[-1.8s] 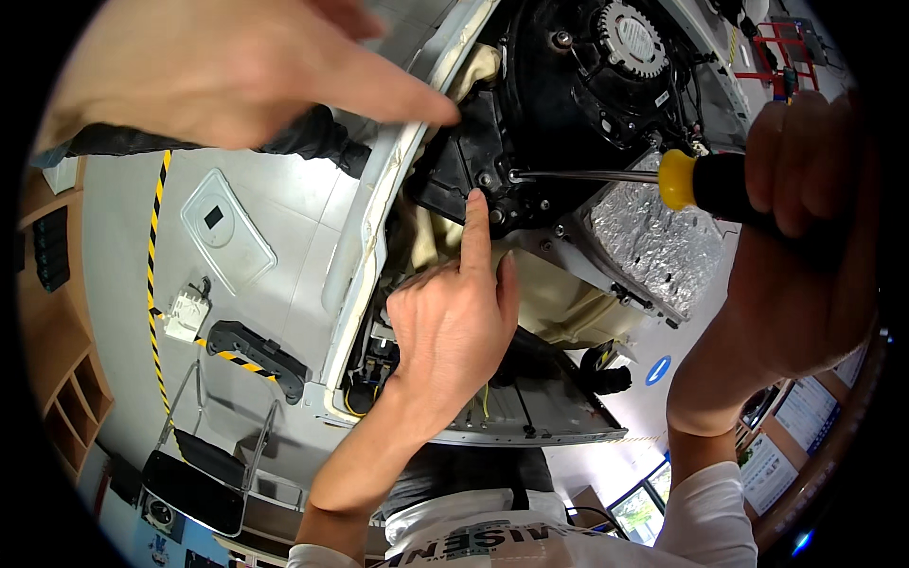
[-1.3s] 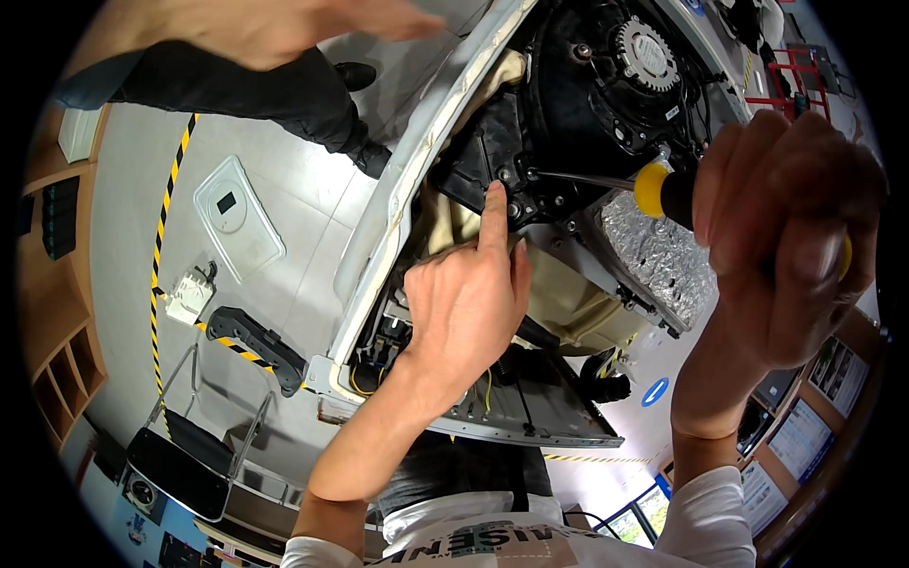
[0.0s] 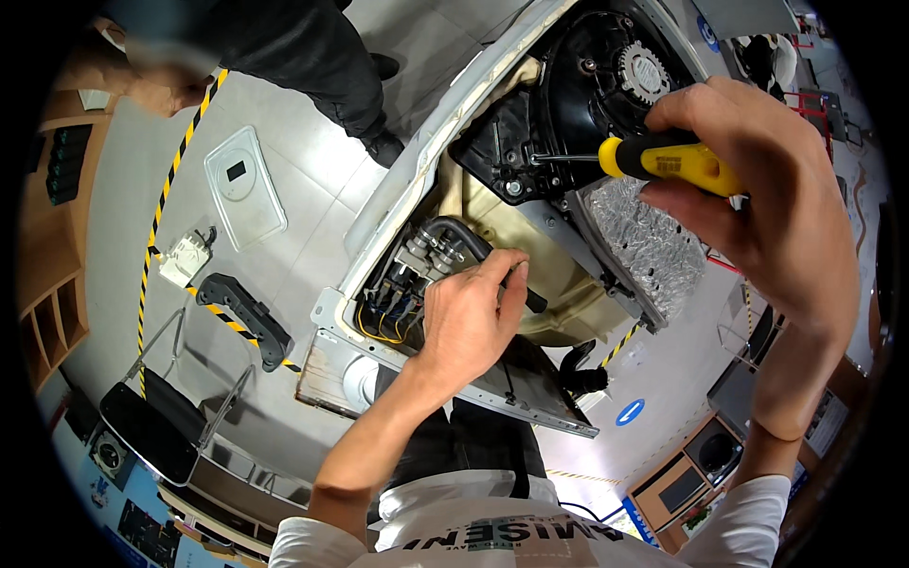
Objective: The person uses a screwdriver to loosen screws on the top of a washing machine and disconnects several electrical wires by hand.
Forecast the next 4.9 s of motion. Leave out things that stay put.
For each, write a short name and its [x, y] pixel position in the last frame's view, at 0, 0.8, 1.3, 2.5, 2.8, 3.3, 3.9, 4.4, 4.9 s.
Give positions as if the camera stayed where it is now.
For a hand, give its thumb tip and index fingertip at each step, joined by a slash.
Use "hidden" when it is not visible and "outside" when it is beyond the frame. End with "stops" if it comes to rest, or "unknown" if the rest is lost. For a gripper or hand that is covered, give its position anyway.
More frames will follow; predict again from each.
yellow and black screwdriver: [612, 158] [630, 159] [638, 162] [648, 156] [656, 157] [646, 159] [651, 158] stops
left hand: [517, 269]/[519, 259] [611, 177]/[607, 138] [632, 181]/[622, 143] [628, 168]/[618, 151] [623, 168]/[615, 152] [622, 169]/[610, 144] [622, 172]/[605, 141] stops
right hand: [665, 199]/[675, 131] [675, 160]/[697, 107] [690, 198]/[695, 138] [697, 204]/[695, 135] [698, 181]/[707, 133] [694, 208]/[697, 134] [698, 189]/[699, 133] [698, 195]/[717, 143] [703, 196]/[710, 138]

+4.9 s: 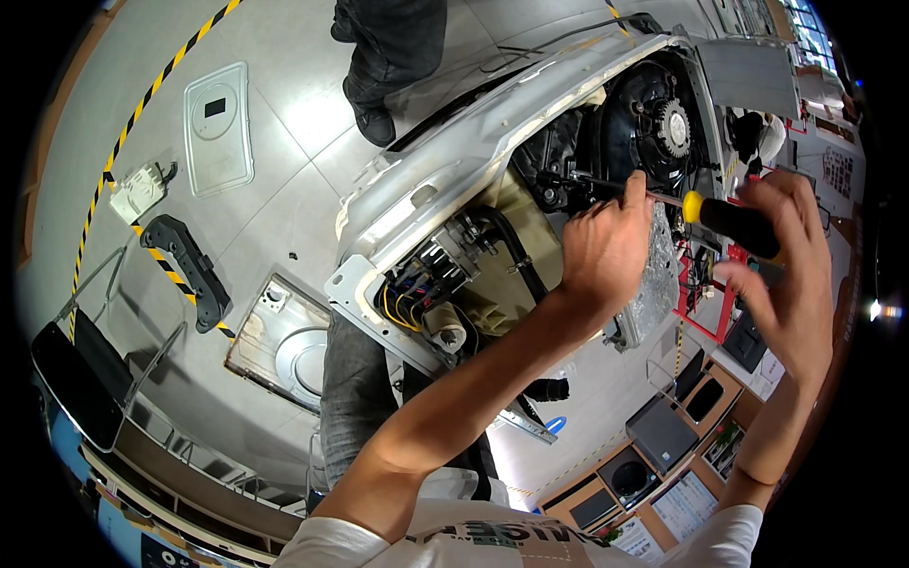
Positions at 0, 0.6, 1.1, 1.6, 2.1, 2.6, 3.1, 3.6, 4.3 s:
yellow and black screwdriver: [692, 207] [696, 211] [698, 212] [692, 222] [699, 206] [695, 214] [693, 221] [736, 290] [667, 377]
left hand: [647, 207]/[635, 179] [633, 203]/[626, 186] [636, 204]/[629, 189] [626, 208]/[625, 196] [638, 202]/[629, 192] [632, 203]/[625, 183] [629, 208]/[618, 184] [562, 163]/[553, 162] [544, 156]/[530, 145]
right hand: [737, 249]/[752, 209] [746, 229]/[753, 209] [744, 240]/[754, 215] [726, 269]/[749, 228] [741, 232]/[754, 205] [739, 265]/[750, 222] [742, 273]/[749, 239] [761, 334]/[778, 310] [688, 341]/[691, 335]

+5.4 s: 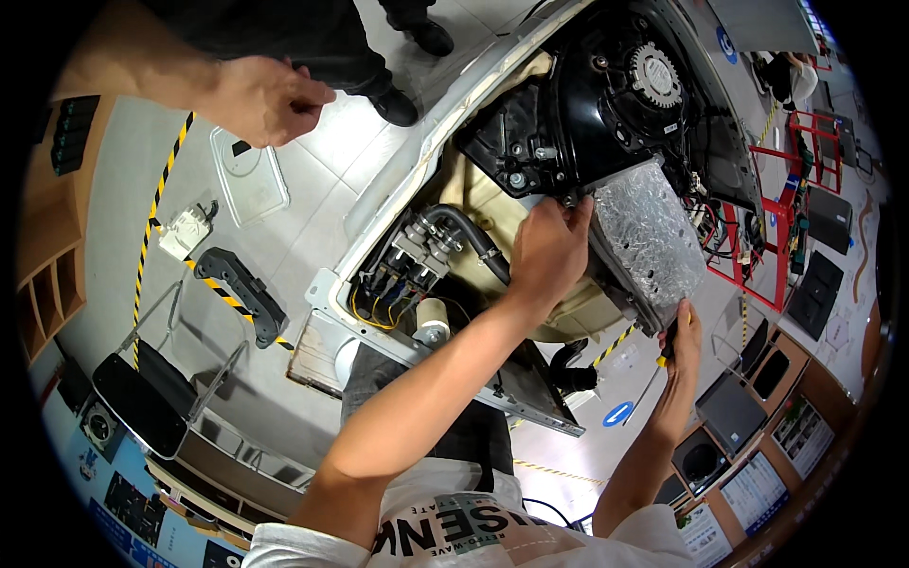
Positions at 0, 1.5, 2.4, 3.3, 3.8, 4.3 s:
yellow and black screwdriver: [662, 362] [759, 206] [779, 309] [602, 144] [586, 133] [626, 137]
foil-covered heater duct with black blower housing: [642, 227] [660, 222] [667, 226] [660, 249] [651, 215] [640, 216]
left hand: [585, 201]/[565, 226] [628, 212]/[595, 222] [576, 192]/[555, 188] [583, 174]/[562, 188] [583, 176]/[567, 191] [582, 187]/[573, 203]
right hand: [686, 297]/[671, 303] [883, 256]/[857, 214] [846, 315]/[838, 296] [593, 151]/[599, 138] [593, 141]/[584, 127] [622, 164]/[623, 144]

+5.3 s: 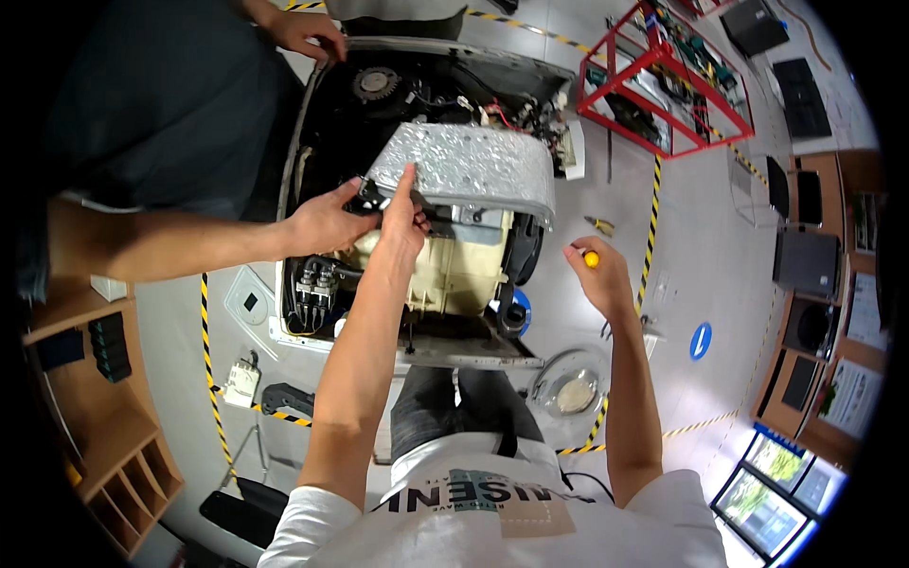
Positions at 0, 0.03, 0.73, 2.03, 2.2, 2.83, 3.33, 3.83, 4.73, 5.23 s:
yellow and black screwdriver: [591, 258] [594, 263] [612, 278] [608, 198] [608, 202] [563, 232] [522, 257] [529, 232] [536, 251] [531, 249]
foil-covered heater duct with black blower housing: [454, 162] [458, 162] [441, 169] [477, 207] [475, 212] [431, 279] [388, 296] [366, 322] [370, 308] [374, 308]
thin wire lead with small white connector: hidden hidden hidden hidden hidden [532, 189] [532, 189] [532, 189] [500, 217] [491, 212]
left hand: [407, 165]/[415, 183] [407, 165]/[414, 183] [382, 171]/[397, 193] [412, 184]/[410, 180] [423, 190]/[411, 191] [331, 300]/[316, 271] [288, 305]/[280, 280] [283, 307]/[287, 287] [291, 294]/[286, 284] [292, 295]/[292, 287]
right hand: [569, 250]/[578, 248] [571, 255]/[580, 253] [585, 234]/[583, 232] [595, 216]/[580, 175] [599, 223]/[583, 177] [566, 258]/[529, 210] [517, 281]/[489, 230] [513, 234]/[512, 241] [473, 238]/[480, 244] [471, 238]/[477, 239]

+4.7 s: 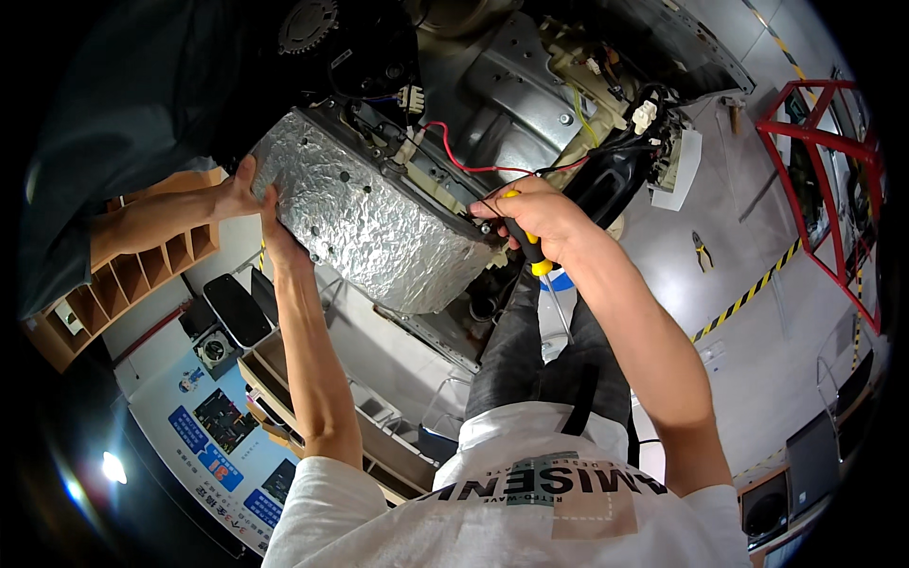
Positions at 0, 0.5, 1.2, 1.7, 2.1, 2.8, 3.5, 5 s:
yellow and black screwdriver: [540, 264] [533, 259] [528, 264] [504, 212] [505, 211] [533, 263] [591, 224] [499, 152]
foil-covered heater duct with black blower housing: [362, 213] [365, 214] [350, 225] [342, 232] [349, 232] [349, 232] [360, 210] [368, 219]
thin wire lead with small white connector: [487, 213] [479, 201] [484, 193] [479, 193] [480, 190] [480, 183] [520, 205] hidden
red wire: [466, 168] [466, 168] [466, 168] [466, 168] [466, 168] [466, 168] [466, 168] [447, 131]
left hand: [270, 188]/[286, 168] [272, 189]/[292, 171] [260, 197]/[284, 175] [257, 199]/[279, 178] [259, 199]/[282, 179] [258, 200]/[282, 179] [312, 290]/[342, 290] [369, 287]/[376, 262]
right hand: [474, 207]/[483, 216] [472, 206]/[481, 210] [472, 208]/[476, 218] [465, 215]/[481, 237] [470, 216]/[474, 229] [471, 205]/[489, 231] [548, 216]/[549, 213] [490, 187]/[500, 194]

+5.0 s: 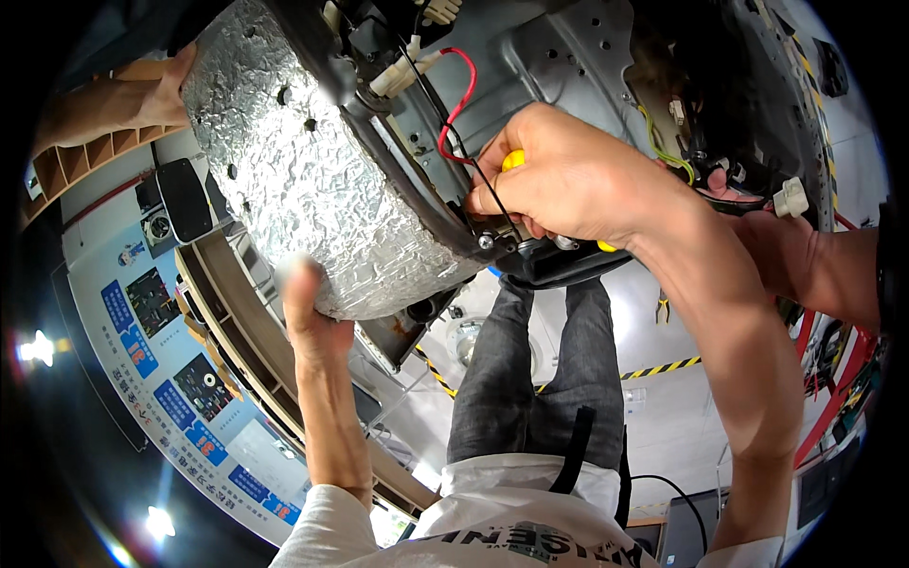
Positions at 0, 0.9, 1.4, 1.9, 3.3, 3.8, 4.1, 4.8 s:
yellow and black screwdriver: [514, 162] [578, 257] [506, 169] [509, 173] [579, 231] [576, 229] [580, 229] [586, 231]
foil-covered heater duct with black blower housing: [315, 177] [312, 171] [307, 171] [307, 172] [305, 169] [307, 162] [304, 164] [298, 165]
left hand: [291, 267]/[314, 226] [279, 262]/[303, 221] [274, 273]/[302, 228] [281, 269]/[304, 229] [278, 265]/[303, 227] [277, 265]/[303, 221] [276, 261]/[301, 223] [270, 266]/[298, 226]
right hand: [483, 206]/[492, 218] [471, 208]/[477, 216] [475, 215]/[479, 225] [479, 218]/[477, 230] [466, 215]/[469, 220] [474, 203]/[473, 213] [480, 196]/[481, 210] [468, 208]/[471, 219]

